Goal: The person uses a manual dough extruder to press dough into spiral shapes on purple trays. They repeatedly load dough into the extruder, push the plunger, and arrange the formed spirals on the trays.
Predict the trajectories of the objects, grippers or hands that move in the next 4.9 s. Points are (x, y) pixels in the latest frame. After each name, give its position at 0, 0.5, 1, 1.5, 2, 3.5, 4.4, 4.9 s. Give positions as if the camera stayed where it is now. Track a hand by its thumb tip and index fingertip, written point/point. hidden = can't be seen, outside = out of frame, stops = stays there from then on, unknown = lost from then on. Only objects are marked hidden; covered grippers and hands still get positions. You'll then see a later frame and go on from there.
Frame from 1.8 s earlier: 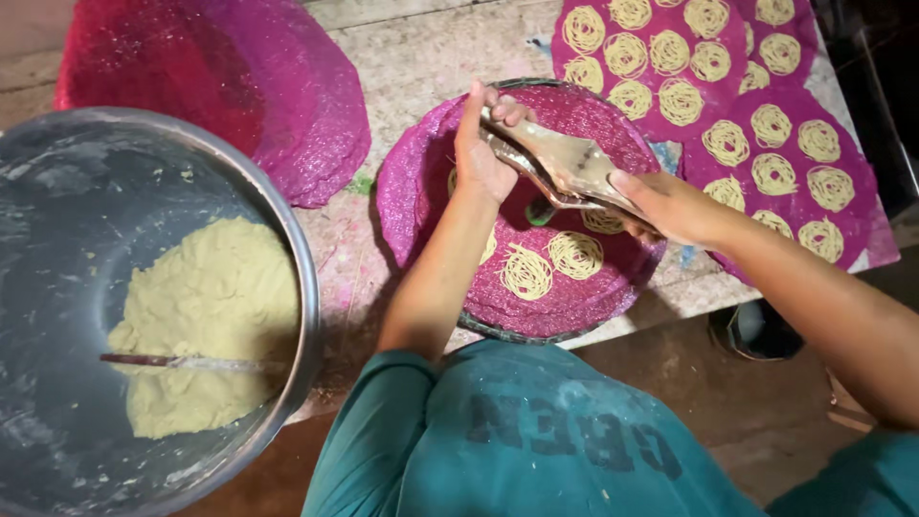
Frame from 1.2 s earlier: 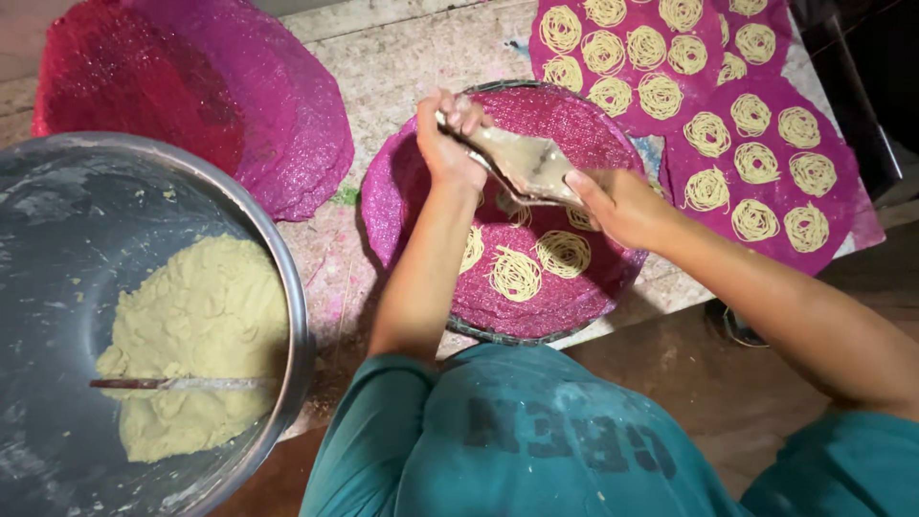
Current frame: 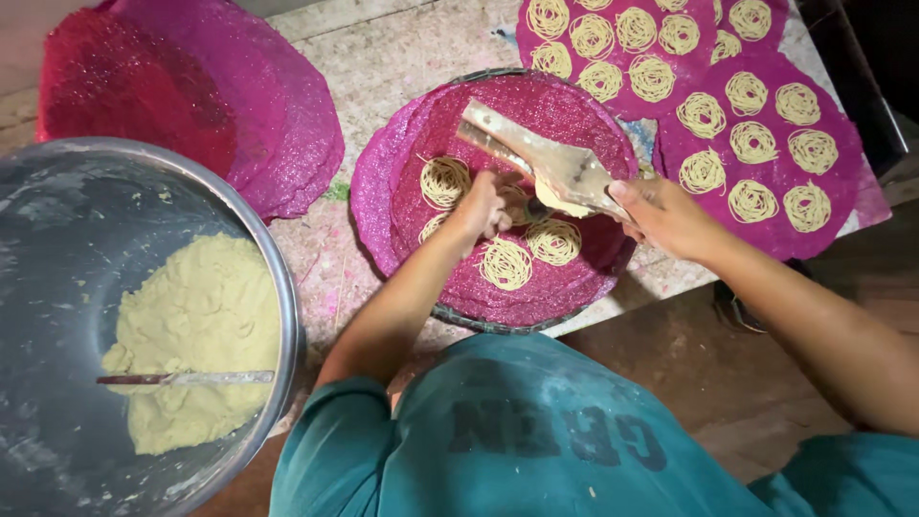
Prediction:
wooden dough extruder: (566, 172) (608, 138) (686, 183) (555, 402) (176, 398) outside outside outside
wooden-handled knife: (184, 378) (184, 378) (184, 378) (184, 378) hidden outside (85, 300) (137, 357)
left hand: (496, 176)/(511, 171) (506, 154)/(510, 132) (543, 200)/(557, 139) (556, 401)/(573, 366) (134, 414)/(156, 387) outside (26, 356)/(33, 319) (23, 297)/(2, 268)
right hand: (618, 187)/(622, 222) (650, 169)/(622, 201) (694, 244)/(657, 241) (628, 423)/(608, 342) (338, 364)/(330, 331) outside (114, 324)/(79, 304) (169, 394)/(141, 375)

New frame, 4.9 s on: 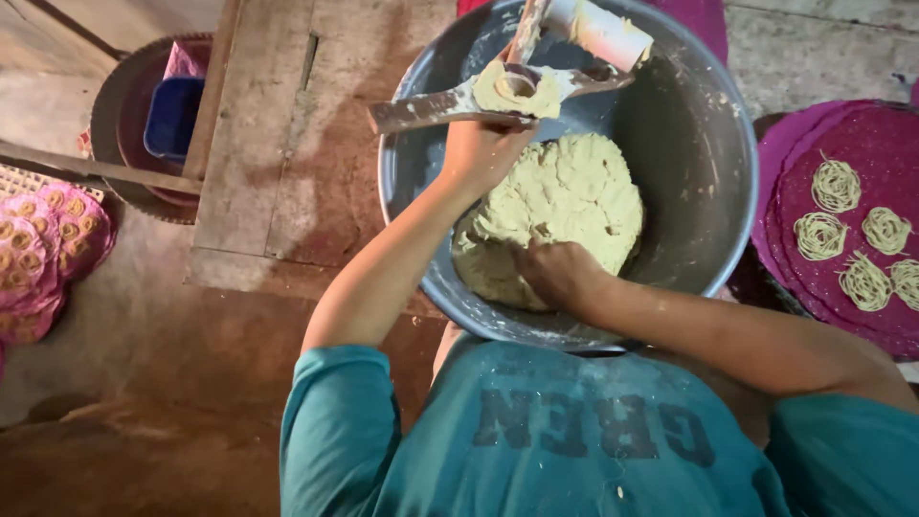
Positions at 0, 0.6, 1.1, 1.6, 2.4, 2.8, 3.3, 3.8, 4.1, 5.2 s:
wooden dough extruder: (517, 83) (519, 108) (531, 137) (541, 126) (520, 146) (518, 136) (486, 76) (487, 67) (473, 65) (902, 337)
wooden-handled knife: (596, 220) (606, 297) (589, 140) (572, 143) (537, 165) (577, 139) (577, 68) (574, 107) (518, 159) (587, 247)
left hand: (530, 130)/(522, 98) (536, 125)/(525, 59) (545, 173)/(543, 118) (550, 160)/(558, 114) (537, 156)/(543, 103) (539, 156)/(540, 82) (507, 111)/(494, 37) (510, 104)/outside (490, 101)/(438, 12) (820, 343)/(848, 294)
right hand: (538, 265)/(516, 239) (657, 299)/(622, 280) (642, 175)/(624, 154) (629, 179)/(620, 158) (574, 168)/(579, 160) (644, 158)/(633, 144) (632, 142)/(624, 95) (580, 149)/(565, 122) (536, 193)/(524, 166) outside

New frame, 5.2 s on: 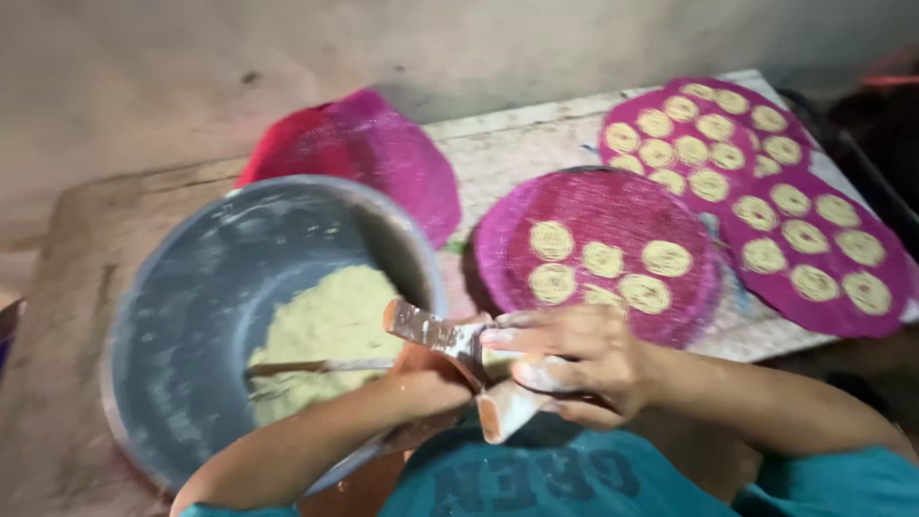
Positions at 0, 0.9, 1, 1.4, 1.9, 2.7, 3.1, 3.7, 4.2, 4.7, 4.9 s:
wooden dough extruder: (488, 366) (815, 293) (847, 301) (882, 308) (671, 248) (720, 201) (736, 215) (841, 248) (835, 253) (809, 245) (808, 252)
round tray with purple mesh sheets: (600, 261) (600, 261) (596, 268) (562, 293) (598, 269) (599, 278) (611, 273) (611, 273) (611, 273) (605, 273) (603, 286)
left hand: (494, 388)/(499, 340) (565, 200)/(529, 173) (543, 204)/(511, 190) (484, 271)/(467, 261) (523, 294)/(487, 273) (508, 302)/(497, 283) (571, 286)/(574, 265) (580, 270)/(603, 249) (509, 279)/(475, 269) (518, 317)/(528, 302) (516, 322)/(523, 308)
right hand: (549, 402)/(521, 368) (820, 377)/(770, 333) (848, 382)/(806, 337) (854, 374)/(843, 331) (741, 280)/(673, 279) (791, 232)/(702, 241) (809, 256)/(710, 255) (906, 304)/(785, 275) (888, 310)/(779, 276) (858, 301)/(762, 271) (853, 305)/(756, 274)

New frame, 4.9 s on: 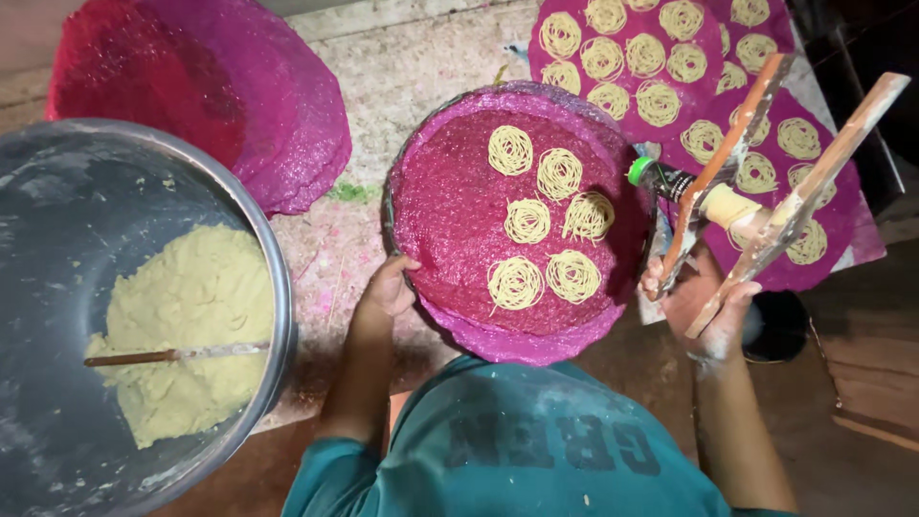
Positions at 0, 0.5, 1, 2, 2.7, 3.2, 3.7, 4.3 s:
wooden dough extruder: (738, 213) (523, 251) (475, 229) (469, 223) (507, 200) (511, 185) (502, 173) (512, 163)
left hand: (417, 259)/(430, 241) (384, 174)/(451, 126) (358, 185)/(378, 171) (345, 165)/(368, 164) (439, 211)/(461, 199) (384, 188)/(405, 148) (389, 116)/(413, 124) (402, 110)/(423, 116)
right hand: (765, 290)/(678, 229) (605, 264)/(557, 286) (537, 245)/(539, 293) (530, 241)/(547, 286) (553, 225)/(554, 245) (566, 208)/(550, 245) (549, 186)/(561, 224) (561, 170)/(579, 212)

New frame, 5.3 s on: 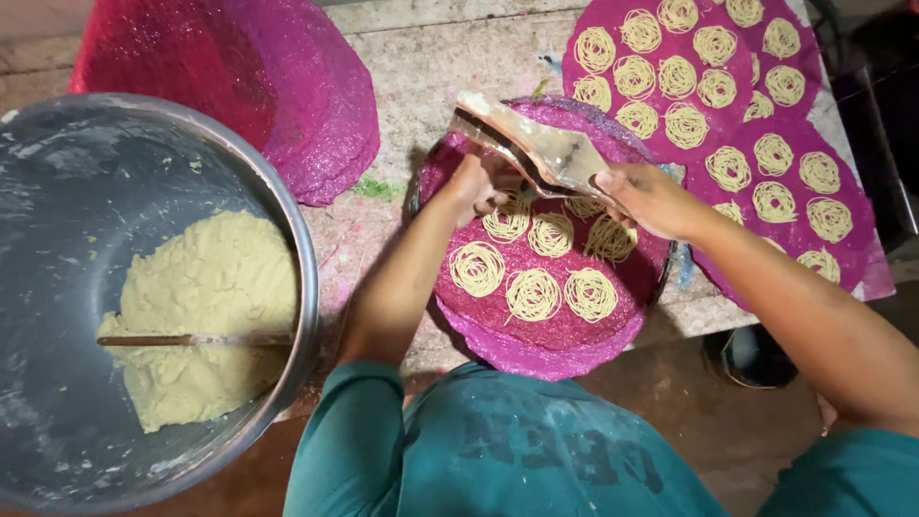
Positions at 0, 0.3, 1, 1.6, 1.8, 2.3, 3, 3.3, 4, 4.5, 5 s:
wooden dough extruder: (557, 158) (571, 140) (607, 138) (499, 184) (478, 191) (479, 188) (503, 162) (498, 160) (447, 158) outside outside
left hand: (476, 130)/(513, 151) (481, 165)/(481, 157) (436, 246)/(416, 223) (386, 116)/(404, 131) (377, 122)/(391, 138) (375, 117)/(387, 136) (396, 95)/(410, 114) (426, 131)/(460, 137) (417, 227)/(383, 171) (217, 451)/(248, 388) (25, 450)/(86, 420)
right hand: (599, 175)/(608, 206) (609, 171)/(611, 199) (656, 167)/(619, 198) (547, 191)/(555, 227) (526, 195)/(538, 229) (528, 189)/(547, 227) (544, 166)/(552, 177) (545, 174)/(544, 181) (504, 212)/(506, 181) outside/(277, 485) (26, 457)/outside

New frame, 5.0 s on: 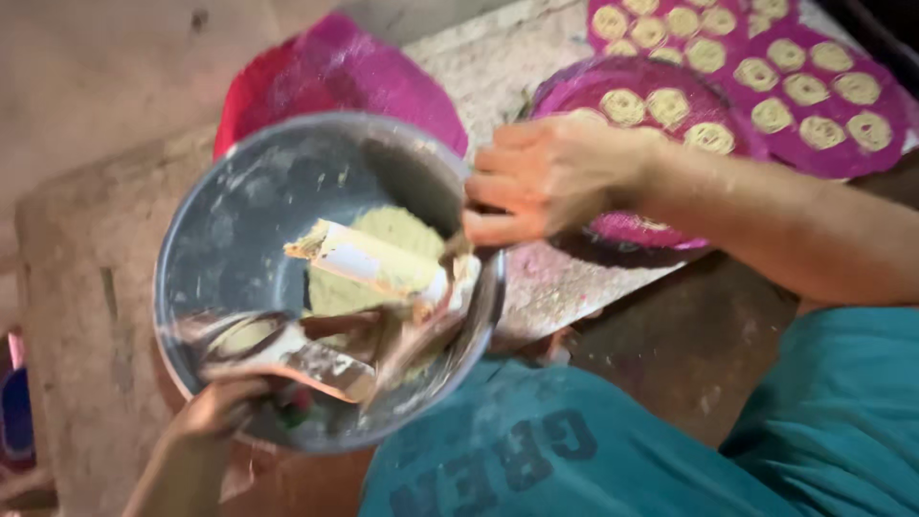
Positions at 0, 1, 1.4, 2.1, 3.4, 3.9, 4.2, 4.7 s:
wooden dough extruder: (345, 323) (272, 252) (273, 246) (338, 259) (332, 253) (286, 234) (287, 238) (188, 244)
wooden-handled knife: hidden (356, 329) (366, 302) (392, 227) (314, 283) (297, 283) (344, 244) (372, 312)
left hand: (380, 340)/(402, 323) (297, 248)/(243, 232) (300, 245)/(247, 228) (361, 286)/(326, 227) (348, 273)/(321, 221) (305, 243)/(260, 207) (316, 253)/(219, 214) (247, 263)/(234, 243)
right hand: (492, 224)/(483, 215) (391, 331)/(385, 322) (400, 360)/(394, 352) (414, 229)/(419, 215) (374, 271)/(362, 261) (350, 301)/(325, 275) (378, 259)/(362, 235) (414, 308)/(387, 281)

